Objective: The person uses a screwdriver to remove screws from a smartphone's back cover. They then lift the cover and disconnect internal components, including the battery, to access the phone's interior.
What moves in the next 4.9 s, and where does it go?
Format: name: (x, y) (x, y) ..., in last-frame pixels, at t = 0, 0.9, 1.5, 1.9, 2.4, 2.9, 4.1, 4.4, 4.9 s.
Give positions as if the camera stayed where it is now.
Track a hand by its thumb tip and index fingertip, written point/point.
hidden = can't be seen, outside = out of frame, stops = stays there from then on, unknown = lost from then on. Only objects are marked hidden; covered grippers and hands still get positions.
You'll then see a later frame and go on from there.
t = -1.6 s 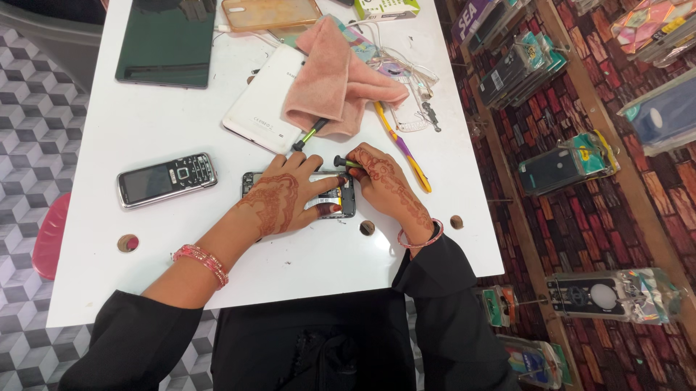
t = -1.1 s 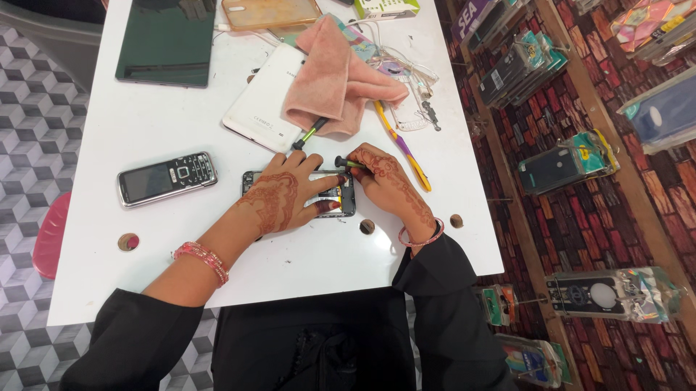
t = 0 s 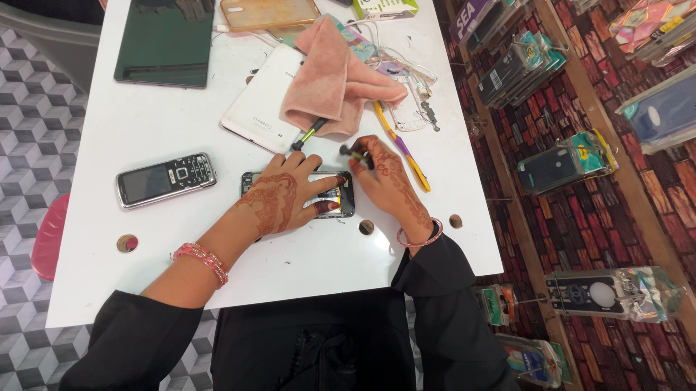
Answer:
black and green screwdriver: (356, 155) (383, 147) (378, 150) (374, 150) (361, 154) (360, 158) (362, 150) stops
left hand: (319, 212)/(337, 182) (331, 223)/(341, 190) (334, 223)/(339, 195) (333, 223)/(338, 195) (333, 221)/(341, 193) (335, 226)/(337, 192) stops
right hand: (357, 164)/(358, 150) (380, 145)/(396, 134) (377, 149)/(392, 138) (374, 151)/(396, 135) (360, 162)/(367, 144) (351, 166)/(369, 144) (351, 162)/(373, 132) (357, 160)/(375, 136) (358, 159)/(365, 139)

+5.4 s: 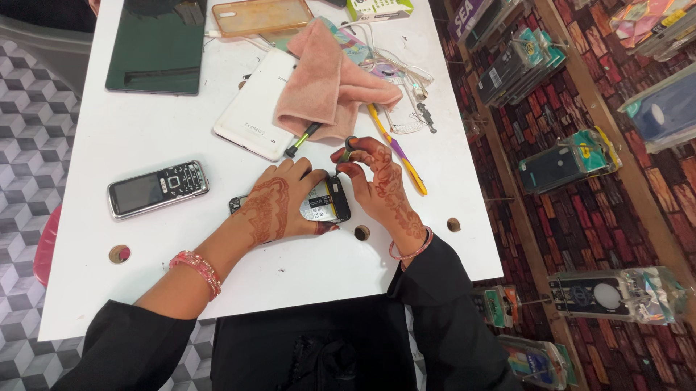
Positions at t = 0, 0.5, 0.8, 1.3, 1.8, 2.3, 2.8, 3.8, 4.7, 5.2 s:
opened black smartphone: (290, 207) (291, 207) (290, 207) (290, 207) (287, 230) (287, 240) (285, 237) (295, 222) (291, 192) (290, 191)
black and green screwdriver: (344, 156) (346, 154) (349, 154) (360, 148) (367, 146) (367, 145) (364, 148) (375, 144) (353, 182) (358, 194)
silver phone battery with yellow edge: (313, 205) (313, 205) (313, 205) (313, 205) (303, 213) (299, 223) (295, 221) (281, 220) (280, 204) (280, 204)
left hand: (331, 233)/(321, 178) (332, 232)/(323, 175) (332, 229)/(321, 176) (332, 231)/(328, 174) (329, 224)/(310, 168) (317, 239)/(326, 191) (325, 238)/(318, 185) (281, 255)/(295, 196) (310, 215)/(298, 172) (310, 215)/(293, 175)
right hand: (348, 166)/(353, 144) (350, 161)/(354, 141) (336, 168)/(364, 138) (344, 158)/(380, 127) (355, 150)/(376, 136) (353, 150)/(375, 130) (351, 153)/(377, 123) (356, 149)/(394, 123) (331, 188)/(334, 173) (336, 196)/(341, 182)

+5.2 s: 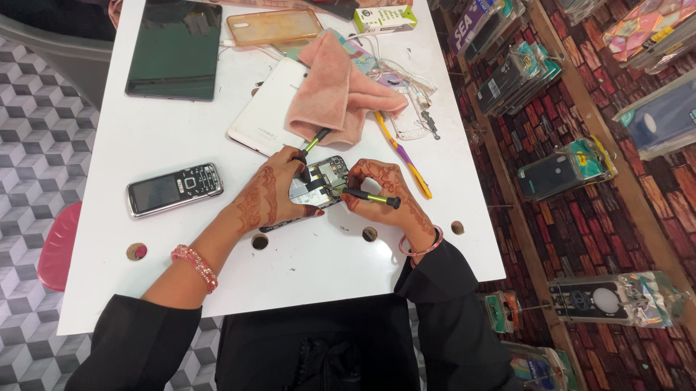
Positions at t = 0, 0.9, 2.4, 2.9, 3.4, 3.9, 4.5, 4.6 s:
opened black smartphone: (300, 193) (301, 195) (300, 207) stops
black and green screwdriver: (367, 197) (359, 207) (370, 207) (370, 207) (369, 207) (365, 219) (362, 226) (365, 226)
left hand: (319, 217)/(302, 178) (319, 218)/(323, 175) (319, 208)/(324, 195) (324, 231)/(320, 198) (324, 229)/(319, 198) (324, 231)/(319, 194) (322, 230)/(319, 203) (323, 235)/(314, 208)
right hand: (345, 198)/(350, 185) (337, 200)/(344, 191) (348, 214)/(352, 203) (347, 213)/(351, 200) (348, 214)/(351, 203) (341, 217)/(347, 208) (339, 219)/(342, 214) (341, 218)/(340, 210)

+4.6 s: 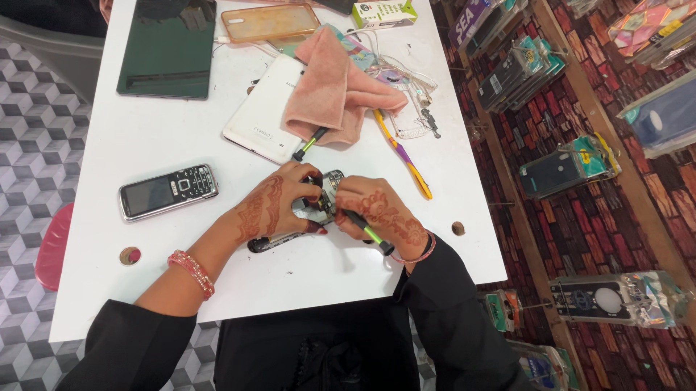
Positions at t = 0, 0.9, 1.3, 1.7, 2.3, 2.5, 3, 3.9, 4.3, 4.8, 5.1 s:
opened black smartphone: (298, 210) (298, 208) (296, 208) (297, 207) (297, 207) (298, 208) (301, 207) (303, 215) (303, 214) (299, 237) (299, 239)
black and green screwdriver: (363, 227) (368, 220) (370, 215) (368, 215) (367, 216) (368, 216) (373, 183) (373, 140) (361, 152) stops
silver phone battery with yellow edge: (301, 209) (301, 209) (301, 209) (301, 209) (301, 209) (301, 209) (301, 209) (301, 209) (301, 209) (290, 248) (288, 251)
left hand: (321, 236)/(312, 209) (312, 237)/(304, 216) (312, 236)/(307, 214) (312, 234)/(314, 210) (315, 233)/(312, 213) (326, 229)/(322, 217) (325, 222)/(323, 214) (304, 216)/(313, 194) (314, 212)/(316, 195) (329, 245)/(327, 191) (333, 241)/(330, 186)
right hand: (339, 220)/(338, 211) (339, 220)/(345, 215) (341, 217)/(347, 209) (340, 217)/(348, 210) (340, 222)/(346, 214) (343, 223)/(349, 216) (346, 174)/(348, 167) (360, 161)/(380, 183) (362, 164)/(376, 179) (374, 168)/(372, 154) (375, 169)/(372, 154)

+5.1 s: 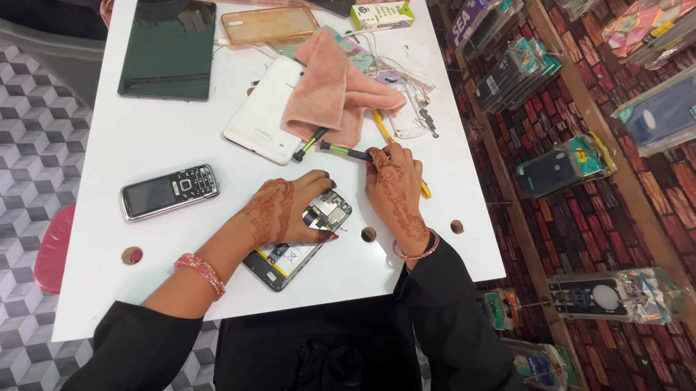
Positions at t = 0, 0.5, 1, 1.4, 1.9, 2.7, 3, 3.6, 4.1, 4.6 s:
opened black smartphone: (297, 239) (313, 243) (312, 212) (310, 199) (310, 199) (307, 200) stops
black and green screwdriver: (355, 153) (362, 163) (386, 160) (381, 166) (367, 192) (363, 176) (364, 176) (352, 184) (347, 191) (381, 164)
silver phone battery with yellow edge: (286, 251) (319, 252) (325, 213) (321, 194) (317, 195) (317, 195) (317, 195) (312, 189) (312, 187) (266, 164)
left hand: (331, 241)/(327, 186) (324, 231)/(316, 179) (310, 244)/(302, 191) (305, 198)/(295, 184) (302, 181)/(309, 171) (275, 220)/(287, 187) (264, 188)/(280, 180) (262, 173)/(284, 158) (303, 183)/(293, 148) (248, 141)/(254, 130)
right hand: (372, 169)/(369, 154) (375, 165)/(375, 154) (378, 157)/(377, 144) (366, 155)/(365, 147) (343, 183)/(339, 169) (348, 173)/(353, 163) (349, 171)/(352, 161) (328, 212)/(340, 167) (327, 211)/(333, 181) (366, 154)/(369, 145)

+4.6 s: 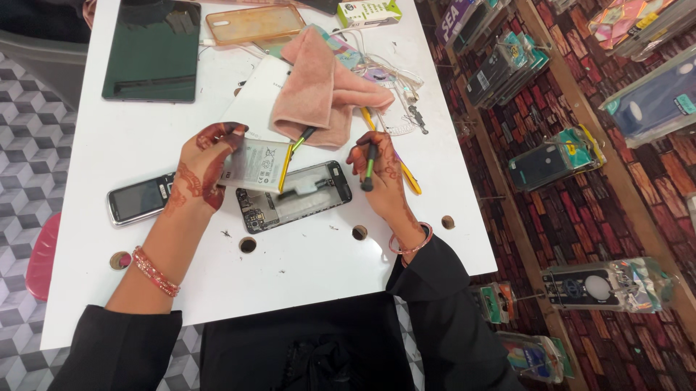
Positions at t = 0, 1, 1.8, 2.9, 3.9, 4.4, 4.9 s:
black and green screwdriver: (371, 162) (342, 203) (378, 165) (371, 143) (350, 151) stops
silver phone battery with yellow edge: (256, 164) (294, 161) (300, 169) stops
left hand: (237, 142)/(243, 131) (279, 181)/(274, 139) (280, 176)/(269, 152) (313, 247)/(323, 197) (309, 239)/(318, 200) (309, 241)/(318, 201) (302, 240)/(320, 204)
right hand: (355, 152)/(359, 143) (324, 216)/(329, 194) (379, 150)/(352, 162) (353, 154)/(400, 114) (348, 165)/(353, 133) (345, 167)/(359, 129) (342, 167)/(363, 126)

